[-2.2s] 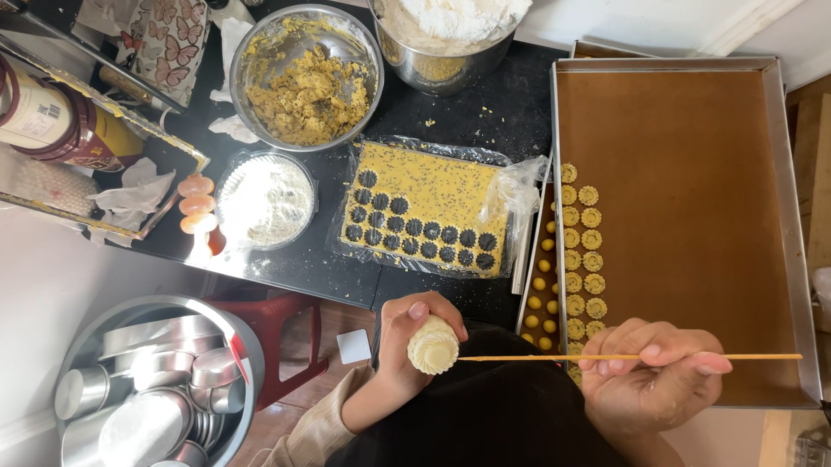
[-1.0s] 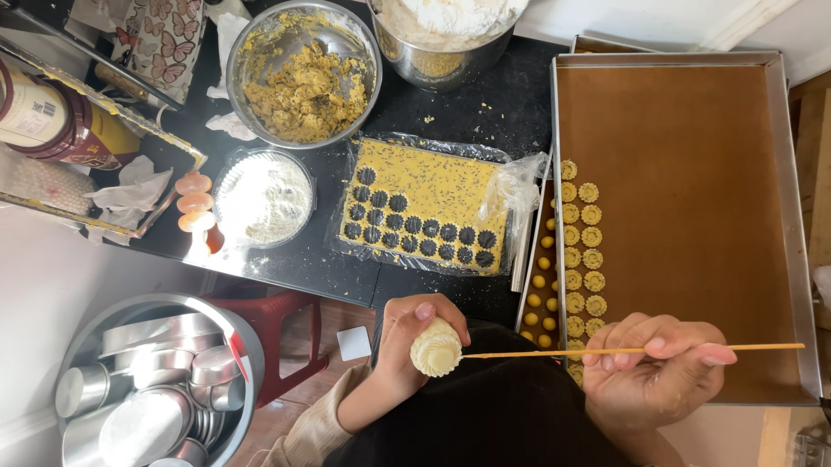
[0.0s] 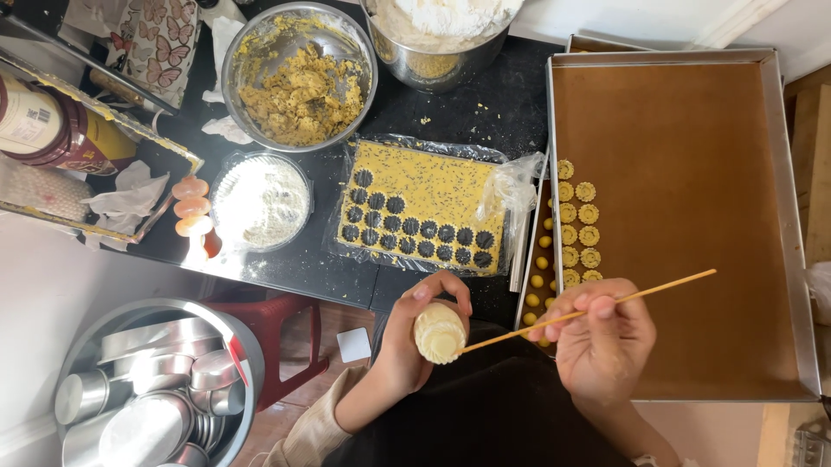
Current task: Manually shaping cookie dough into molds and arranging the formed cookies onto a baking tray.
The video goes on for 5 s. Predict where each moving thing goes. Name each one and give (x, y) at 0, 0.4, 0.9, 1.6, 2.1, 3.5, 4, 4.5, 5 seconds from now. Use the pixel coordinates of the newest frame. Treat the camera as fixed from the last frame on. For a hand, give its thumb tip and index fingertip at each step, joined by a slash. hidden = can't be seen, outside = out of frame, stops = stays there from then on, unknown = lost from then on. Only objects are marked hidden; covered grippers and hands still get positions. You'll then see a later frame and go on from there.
cream plastic cookie mold: (440, 333) (445, 322) (432, 322) (426, 326) (422, 329) (428, 333) (431, 336) stops
long wooden skewer: (588, 311) (614, 327) (572, 404) (528, 396) (524, 396) (521, 399) (523, 402) (529, 402) (529, 398)
left hand: (425, 287)/(461, 311) (413, 304)/(455, 295) (406, 327)/(438, 287) (400, 335)/(419, 312) (391, 333)/(417, 319) (397, 323)/(417, 317) (399, 321)/(421, 317) (400, 316)/(420, 315) (405, 316)/(424, 314)
right hand: (616, 301)/(591, 304) (630, 318)/(615, 310) (582, 410)/(576, 393) (541, 427)/(536, 404) (527, 409)/(535, 400) (524, 410)/(533, 404) (535, 409)/(545, 409) (543, 416)/(544, 407) (544, 412)/(537, 400)

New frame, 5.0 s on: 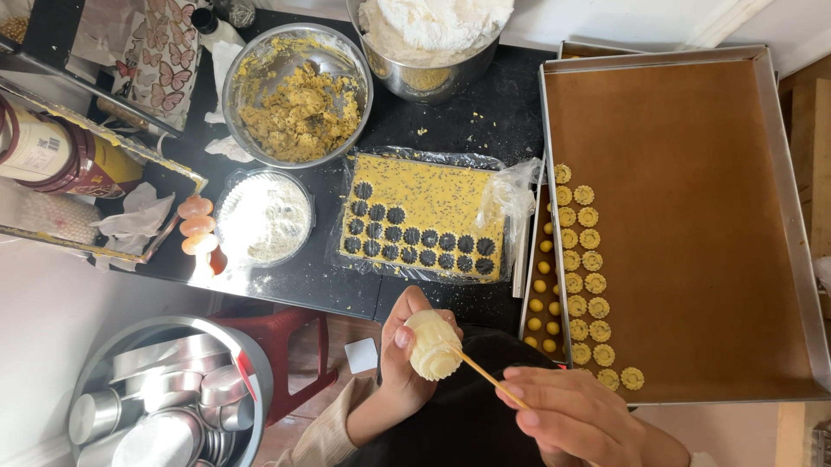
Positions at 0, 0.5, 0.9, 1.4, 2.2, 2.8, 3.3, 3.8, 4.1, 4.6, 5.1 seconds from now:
cream plastic cookie mold: (432, 345) (433, 345) (439, 347) (440, 344) (444, 343) (443, 342) (436, 328) (437, 332) stops
long wooden skewer: (525, 405) (534, 411) (542, 414) (542, 412) (556, 416) (572, 422) (536, 414) (522, 413) stops
left hand: (402, 326)/(422, 324) (409, 321)/(421, 312) (419, 322)/(431, 301) (419, 321)/(450, 317) (425, 317)/(454, 317) (421, 318)/(456, 318) (398, 319)/(450, 299) (407, 338)/(443, 299) (409, 341)/(440, 299) (411, 344)/(440, 299) (403, 342)/(437, 300)
right hand: (539, 418)/(531, 407) (548, 428)/(543, 415) (550, 421)/(546, 410) (537, 409)/(532, 406) (548, 414)/(537, 404) (545, 417)/(531, 406) (532, 414)/(535, 398) (527, 416)/(523, 405) (522, 422)/(520, 409) (513, 405)/(511, 398) (522, 407)/(524, 399)

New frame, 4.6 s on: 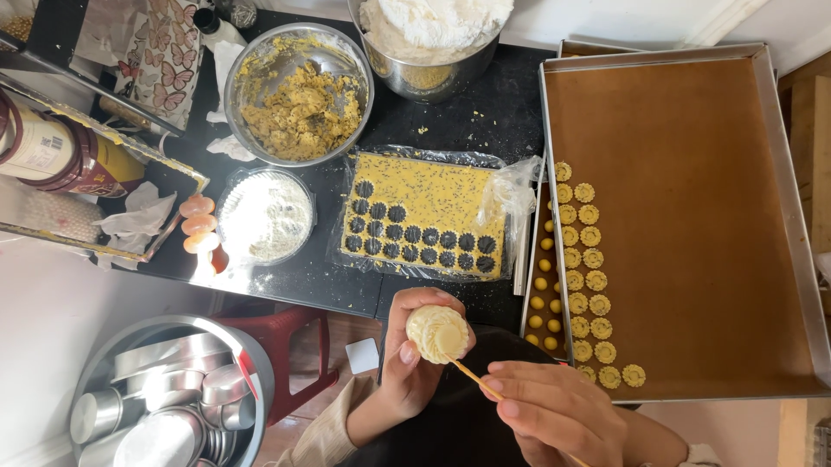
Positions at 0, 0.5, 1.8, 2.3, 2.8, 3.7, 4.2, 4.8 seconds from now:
cream plastic cookie mold: (436, 333) (430, 334) (431, 340) (430, 344) (430, 346) (431, 347) (429, 353) (432, 357)
long wooden skewer: (519, 413) (519, 412) (533, 416) (545, 416) (568, 420) (581, 424) (607, 420) (629, 420)
left hand: (411, 343)/(440, 299) (402, 342)/(436, 300) (397, 335)/(441, 309) (395, 333)/(441, 315) (394, 331)/(443, 318) (396, 327)/(448, 323) (392, 325)/(448, 336) (399, 328)/(452, 337)
right hand: (512, 404)/(511, 397) (522, 406)/(523, 397) (531, 414)/(529, 406) (535, 411)/(534, 400) (534, 401)/(537, 396) (518, 402)/(514, 397) (539, 398)/(532, 391) (533, 394)/(525, 390)

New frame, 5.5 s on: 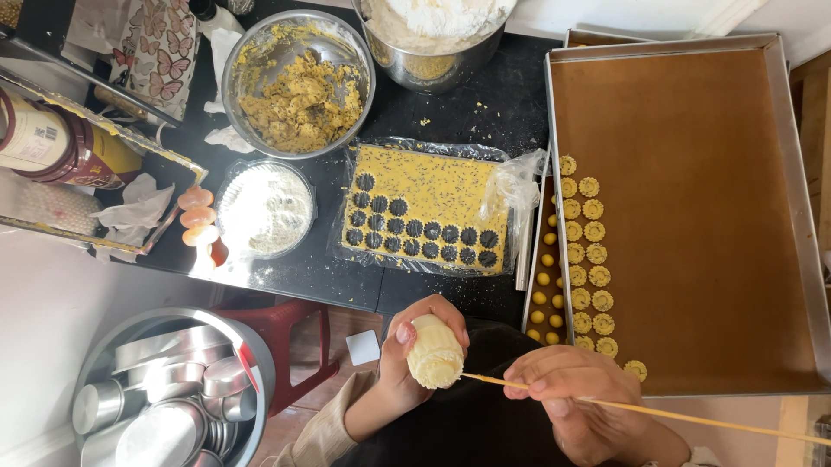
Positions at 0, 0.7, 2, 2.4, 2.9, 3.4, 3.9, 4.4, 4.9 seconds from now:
long wooden skewer: (644, 410) (648, 397) (651, 384) (648, 399) (654, 402) (652, 415) (636, 421) (596, 422) (559, 418)
left hand: (401, 322)/(456, 337) (404, 321)/(458, 335) (414, 321)/(463, 335) (413, 316)/(460, 333) (419, 325)/(462, 332) (420, 334)/(459, 334) (422, 342)/(453, 331) (423, 340)/(448, 324) (424, 339)/(442, 317)
right hand: (554, 388)/(543, 380) (568, 382)/(554, 375) (572, 375)/(553, 367) (559, 376)/(547, 366) (566, 375)/(555, 367) (564, 388)/(555, 379) (557, 387)/(550, 380) (550, 391)/(541, 387) (540, 398)/(533, 393)

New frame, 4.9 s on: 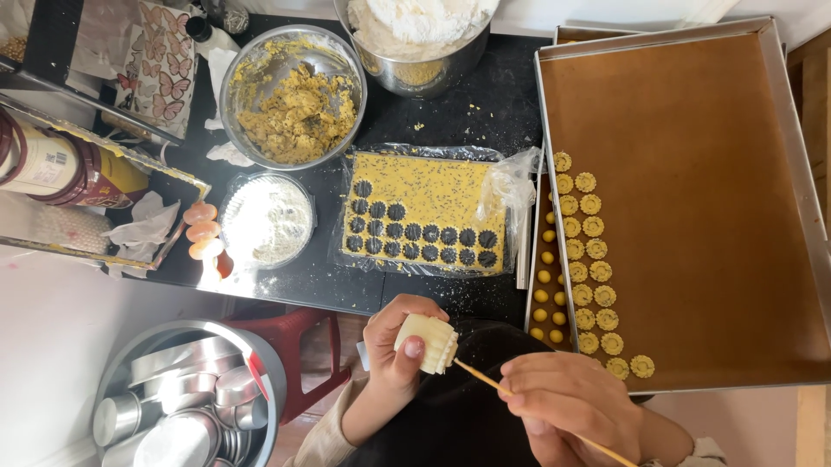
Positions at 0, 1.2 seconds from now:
cream plastic cookie mold: (427, 344) (364, 290)
long wooden skewer: (545, 413) (612, 305)
left hand: (414, 338)/(436, 317) (373, 292)/(350, 281)
right hand: (527, 393)/(519, 388) (534, 296)/(525, 293)

